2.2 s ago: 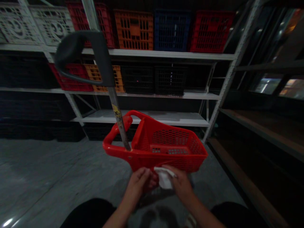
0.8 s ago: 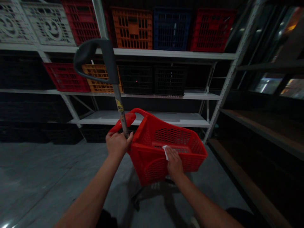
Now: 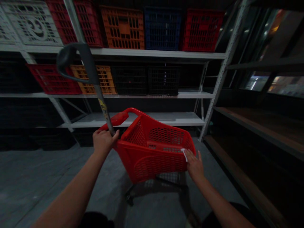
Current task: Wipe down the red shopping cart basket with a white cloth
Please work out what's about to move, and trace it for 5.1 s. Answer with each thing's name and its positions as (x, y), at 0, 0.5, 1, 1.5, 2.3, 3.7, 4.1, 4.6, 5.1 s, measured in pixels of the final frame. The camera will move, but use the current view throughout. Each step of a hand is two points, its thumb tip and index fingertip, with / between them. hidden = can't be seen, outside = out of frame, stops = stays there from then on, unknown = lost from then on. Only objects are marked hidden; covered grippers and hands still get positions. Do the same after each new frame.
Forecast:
red shopping cart: (151, 149) (151, 148) (150, 148) (144, 145) (143, 144) (143, 145) (142, 146) (140, 147) (140, 148)
white cloth: (184, 154) (155, 150) (185, 152) (174, 161) (173, 158) (173, 163) (168, 164) (176, 156) (172, 161)
left hand: (119, 132)/(112, 135) (118, 131)/(111, 135) (129, 137)/(122, 131) (164, 153)/(160, 157) (157, 152)/(155, 158) (156, 153)/(154, 159) (156, 155)/(153, 160) (154, 157)/(152, 162) (153, 159)/(150, 165)
right hand: (190, 160)/(183, 150) (158, 156)/(153, 148) (192, 158)/(184, 150) (185, 166)/(177, 162) (177, 163)/(173, 155) (173, 165)/(171, 163) (168, 167)/(165, 169) (176, 155)/(172, 155) (174, 163)/(171, 156)

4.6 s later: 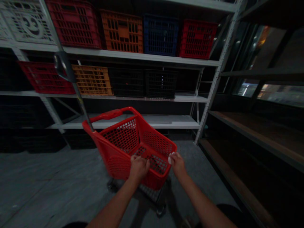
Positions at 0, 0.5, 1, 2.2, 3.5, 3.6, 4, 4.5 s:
white cloth: (171, 158) (167, 163) (161, 172) (171, 158) (173, 160) (173, 160) (173, 156) (170, 157)
right hand: (171, 157)/(167, 157) (169, 165)/(166, 158) (164, 174)/(161, 174) (172, 164)/(169, 163) (173, 161)/(172, 153) (174, 160)/(173, 153) (175, 154)/(173, 153) (171, 161)/(168, 160)

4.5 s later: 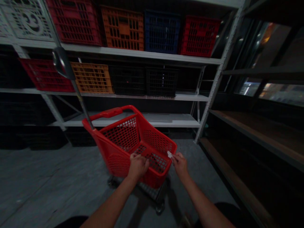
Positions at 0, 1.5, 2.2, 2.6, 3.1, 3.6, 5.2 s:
red shopping cart: (135, 148) (140, 156) (138, 155) (139, 154) (136, 155) (133, 153) (140, 154)
white cloth: (170, 155) (172, 160) (162, 157) (158, 149) (151, 165) (139, 168) (158, 145)
left hand: (148, 159)/(146, 165) (140, 161)/(140, 161) (156, 173)/(151, 177) (150, 175)/(145, 180) (135, 180)/(132, 186) (142, 175)/(139, 174) (127, 173)/(123, 179)
right hand: (171, 159)/(168, 159) (175, 161)/(171, 158) (164, 156)/(162, 157) (160, 148)/(158, 149) (153, 161)/(150, 162) (143, 165)/(139, 166) (161, 146)/(158, 146)

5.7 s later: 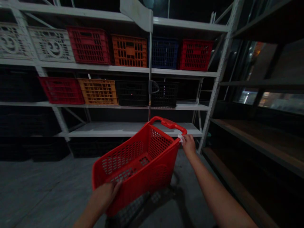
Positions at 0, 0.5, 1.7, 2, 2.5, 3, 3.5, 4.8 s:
white cloth: (181, 138) (171, 145) (179, 157) (178, 153) (191, 149) (188, 140) (178, 140) (186, 162)
left hand: (123, 181)/(118, 191) (146, 159)/(142, 163) (147, 166)/(142, 169) (146, 166)/(141, 170) (144, 166)/(139, 170) (163, 154)/(158, 155) (166, 160)/(158, 161) (161, 160)/(154, 162)
right hand: (183, 137)/(181, 137) (175, 147)/(173, 146) (179, 161)/(177, 159) (180, 158)/(176, 155) (193, 152)/(190, 150) (192, 142)/(189, 141) (180, 140)/(178, 142) (184, 161)/(181, 155)

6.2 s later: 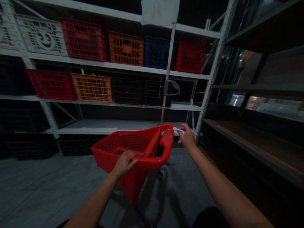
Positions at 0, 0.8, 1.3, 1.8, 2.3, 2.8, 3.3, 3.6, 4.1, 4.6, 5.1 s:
red shopping cart: (134, 157) (132, 154) (130, 152) (134, 149) (136, 148) (141, 148) (142, 149) (142, 150) (141, 150) (139, 154) (135, 152)
white cloth: (179, 132) (156, 144) (152, 148) (149, 150) (168, 134) (168, 146) (165, 147) (156, 154) (156, 149) (169, 135) (149, 136)
left hand: (137, 159)/(137, 156) (162, 159)/(161, 152) (157, 162)/(156, 154) (151, 163)/(151, 155) (146, 161)/(146, 153) (146, 159)/(146, 151) (146, 159)/(146, 150) (144, 160)/(145, 152) (139, 158)/(142, 154) (127, 157)/(131, 154) (148, 152)/(145, 141)
right hand: (177, 132)/(176, 128) (162, 148)/(155, 146) (151, 145)/(151, 149) (154, 146)/(149, 150) (169, 134)/(164, 134) (165, 150)/(163, 145) (168, 146)/(166, 144) (160, 152)/(158, 150) (154, 155)/(152, 149) (169, 137)/(167, 136) (151, 136)/(151, 138)

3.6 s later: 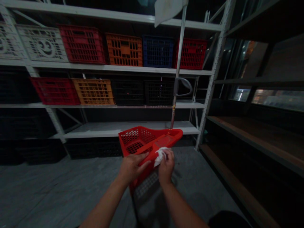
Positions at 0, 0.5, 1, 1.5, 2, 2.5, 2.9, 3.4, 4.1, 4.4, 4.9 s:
red shopping cart: (146, 152) (145, 152) (143, 156) (140, 154) (140, 152) (140, 152) (140, 152) (139, 153) stops
white cloth: (161, 156) (161, 150) (173, 135) (153, 137) (169, 141) (164, 149) (176, 146) (174, 145) (158, 147) (155, 146) (166, 149)
left hand: (149, 162)/(149, 153) (144, 161)/(147, 156) (131, 160)/(135, 156) (152, 154)/(149, 142) (154, 151)/(152, 142) (151, 150)/(151, 142) (154, 152)/(151, 143) (153, 154)/(150, 144) (152, 155)/(150, 145) (147, 155)/(146, 145) (155, 153)/(154, 145)
right hand: (165, 154)/(162, 152) (158, 157)/(156, 151) (174, 137)/(171, 136) (154, 137)/(155, 139) (173, 143)/(169, 142) (163, 154)/(159, 152) (176, 140)/(174, 140) (176, 144)/(170, 144) (160, 146)/(162, 151) (158, 147)/(155, 149) (169, 155)/(166, 150)

